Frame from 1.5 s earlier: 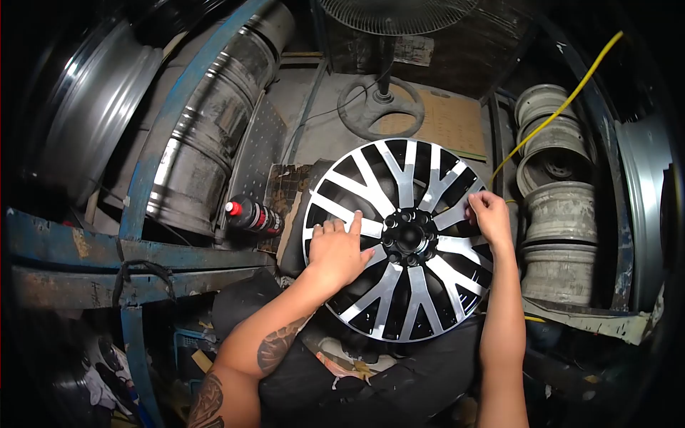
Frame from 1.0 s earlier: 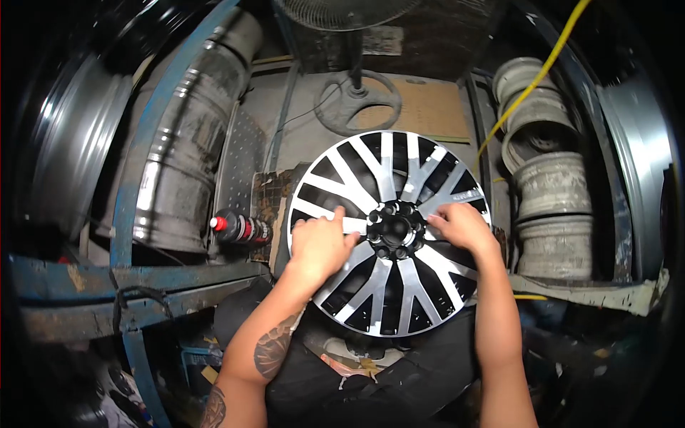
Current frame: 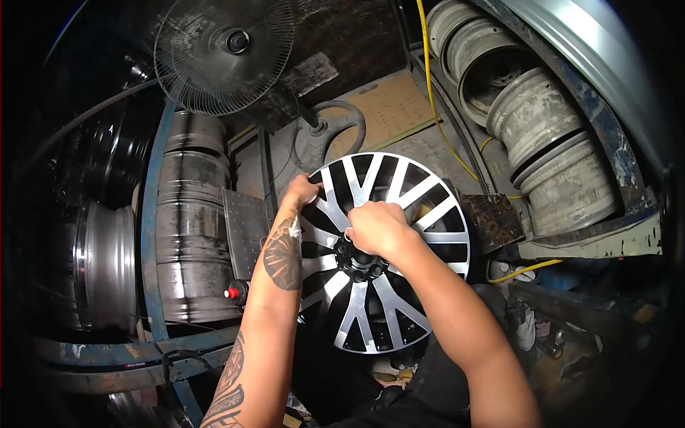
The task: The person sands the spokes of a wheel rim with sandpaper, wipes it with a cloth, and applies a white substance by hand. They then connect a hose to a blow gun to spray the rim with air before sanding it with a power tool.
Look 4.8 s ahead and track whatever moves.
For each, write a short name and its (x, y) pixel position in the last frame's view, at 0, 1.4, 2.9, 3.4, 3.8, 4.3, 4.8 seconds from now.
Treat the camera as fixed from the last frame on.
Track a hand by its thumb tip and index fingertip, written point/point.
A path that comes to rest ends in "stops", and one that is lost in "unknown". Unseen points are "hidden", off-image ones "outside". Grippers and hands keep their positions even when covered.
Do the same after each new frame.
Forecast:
black and silver wheel rim: (362, 253) (361, 253) (365, 250) (366, 250) (365, 251) (360, 253) (358, 270)
left hand: (325, 186)/(311, 179) (320, 186)/(313, 176) (323, 182)/(313, 172) (325, 182)/(314, 175) (325, 185)/(316, 174) (283, 226)/(279, 221) (284, 249)/(283, 257)
right hand: (352, 234)/(362, 230) (361, 243)/(364, 243) (433, 182)/(444, 181) (394, 192)/(419, 158) (405, 180)/(407, 160) (389, 212)/(406, 200) (391, 232)/(410, 216)

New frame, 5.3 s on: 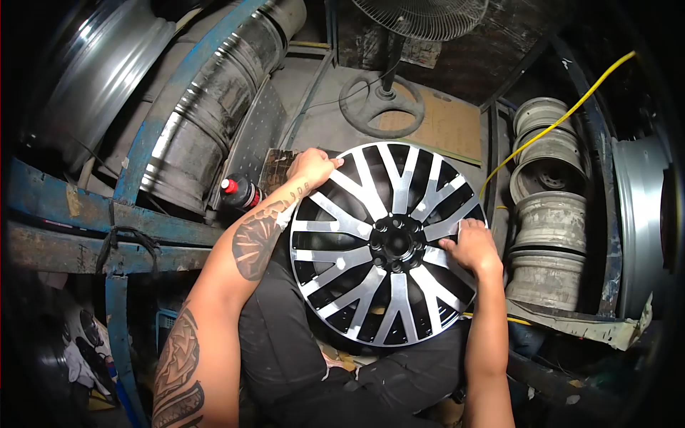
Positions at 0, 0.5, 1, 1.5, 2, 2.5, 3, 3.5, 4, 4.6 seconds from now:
black and silver wheel rim: (397, 243) (399, 244) (400, 243) (399, 240) (399, 239) (409, 245) (411, 247) (414, 247) (412, 246) (404, 243)
left hand: (341, 164)/(325, 169) (364, 151)/(349, 151) (365, 146)/(350, 150) (364, 147)/(349, 158) (365, 148)/(350, 152) (422, 176)/(421, 165) (421, 182)/(415, 163) (421, 183)/(419, 164) (420, 179)/(420, 163) (464, 300)/(471, 294)
right hand: (442, 243)/(463, 228) (447, 251)/(462, 247) (452, 247)/(462, 249) (450, 232)/(457, 219) (404, 247)/(410, 231) (395, 258)/(405, 250) (398, 253)/(407, 250) (402, 252)/(399, 251) (396, 254)/(391, 254) (370, 282)/(370, 273)

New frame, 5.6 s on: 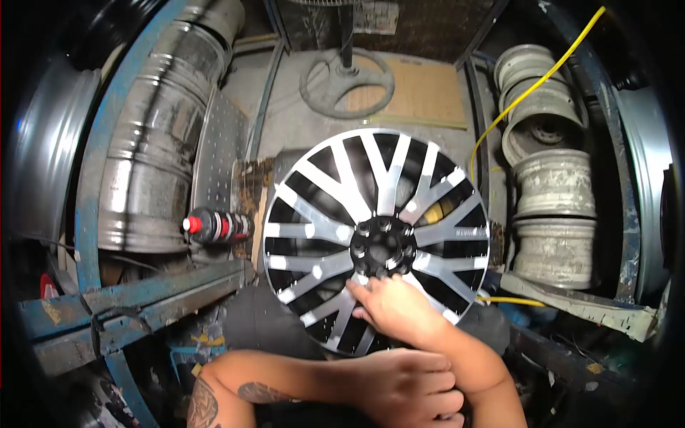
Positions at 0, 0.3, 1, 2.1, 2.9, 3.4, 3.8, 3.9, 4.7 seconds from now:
left hand: (438, 409)/(427, 414) (429, 393)/(428, 394) (431, 417)/(421, 407) (415, 404)/(427, 402) (416, 410)/(425, 403) (418, 411)/(423, 403) (414, 406)/(423, 399) (412, 397)/(426, 390) (454, 321)/(464, 315)
right hand: (359, 312)/(356, 284) (356, 308)/(363, 287) (354, 300)/(360, 282) (355, 299)/(358, 282) (354, 302)/(357, 279) (355, 303)/(357, 278) (371, 286)/(372, 262) (373, 274)/(375, 249) (356, 154)/(387, 154)

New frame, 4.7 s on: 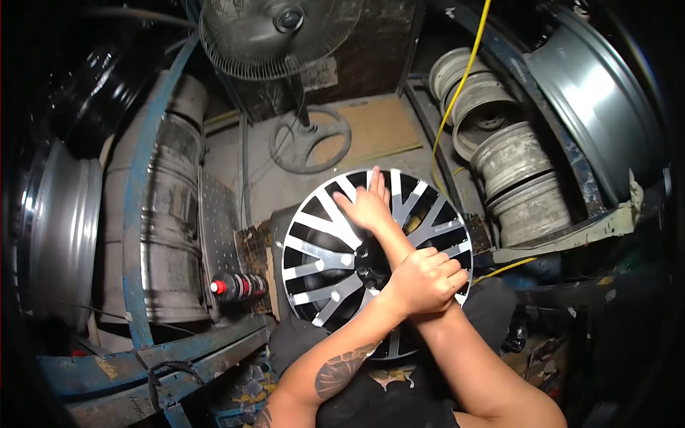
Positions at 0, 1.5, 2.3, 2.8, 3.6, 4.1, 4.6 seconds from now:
left hand: (451, 286)/(456, 277) (428, 298)/(424, 291) (461, 340)/(458, 336) (365, 240)/(362, 223) (347, 268)/(341, 243) (350, 269)/(346, 245) (358, 263)/(354, 240)
right hand: (337, 196)/(361, 189) (429, 228)/(433, 196) (418, 215)/(427, 208) (408, 270)/(413, 241) (363, 296)/(369, 269) (369, 304)/(371, 281) (373, 305)/(376, 279)

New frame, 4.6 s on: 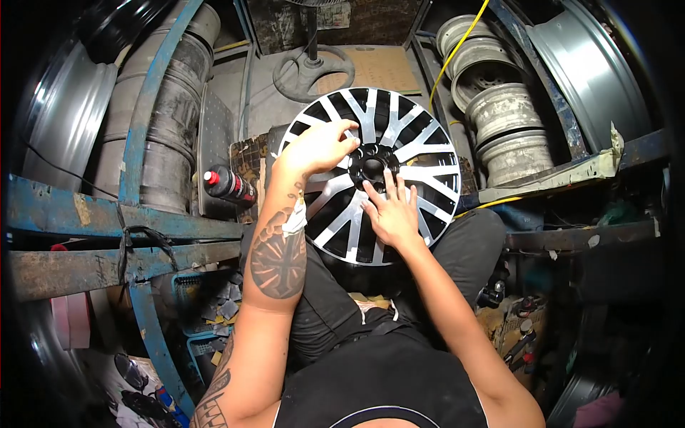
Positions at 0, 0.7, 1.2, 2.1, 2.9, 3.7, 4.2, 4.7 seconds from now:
black and silver wheel rim: (372, 169) (374, 168) (375, 168) (376, 168) (377, 169) (386, 171) stops
left hand: (356, 142)/(354, 127) (357, 147)/(355, 130) (359, 147)/(356, 131) (360, 148)/(357, 132) (364, 149)/(361, 133) (389, 197)/(384, 175) (402, 253)/(380, 217) (404, 263)/(386, 230)
right hand: (363, 202)/(368, 179) (360, 198)/(368, 174) (369, 198)/(374, 178) (376, 202)/(383, 181) (378, 205)/(391, 185) (485, 236)/(505, 219) stops

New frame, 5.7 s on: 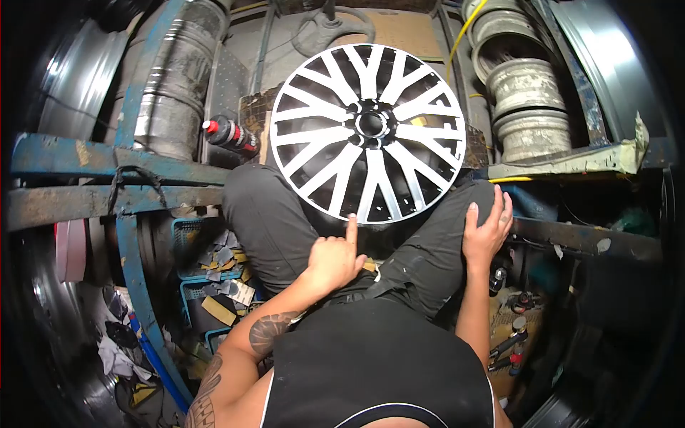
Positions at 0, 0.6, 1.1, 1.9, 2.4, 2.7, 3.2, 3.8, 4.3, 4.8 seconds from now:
black and silver wheel rim: (370, 124) (365, 125) (368, 126) (377, 127) (374, 119) (361, 110) (372, 109) stops
white cloth: (116, 356) (116, 356) (116, 356) (116, 356) (116, 356) (116, 356) (116, 356) (109, 374) (126, 415) outside
left hand: (362, 259)/(348, 216) (360, 244)/(349, 222) (358, 248)/(351, 225) (299, 138)/(264, 113) (280, 115)/(287, 115) (300, 90)/(299, 93) (190, 271)/(187, 247) (108, 377)/(98, 373) (142, 422)/outside (136, 357)/(94, 354)
right hand: (474, 205)/(499, 187) (471, 190)/(487, 175) (458, 174)/(469, 187) (451, 198)/(460, 177) (401, 164)/(415, 147) (378, 170)/(401, 140) (412, 162)/(416, 159) (415, 166)/(417, 166) (417, 165)/(418, 163) (416, 172)/(416, 164)

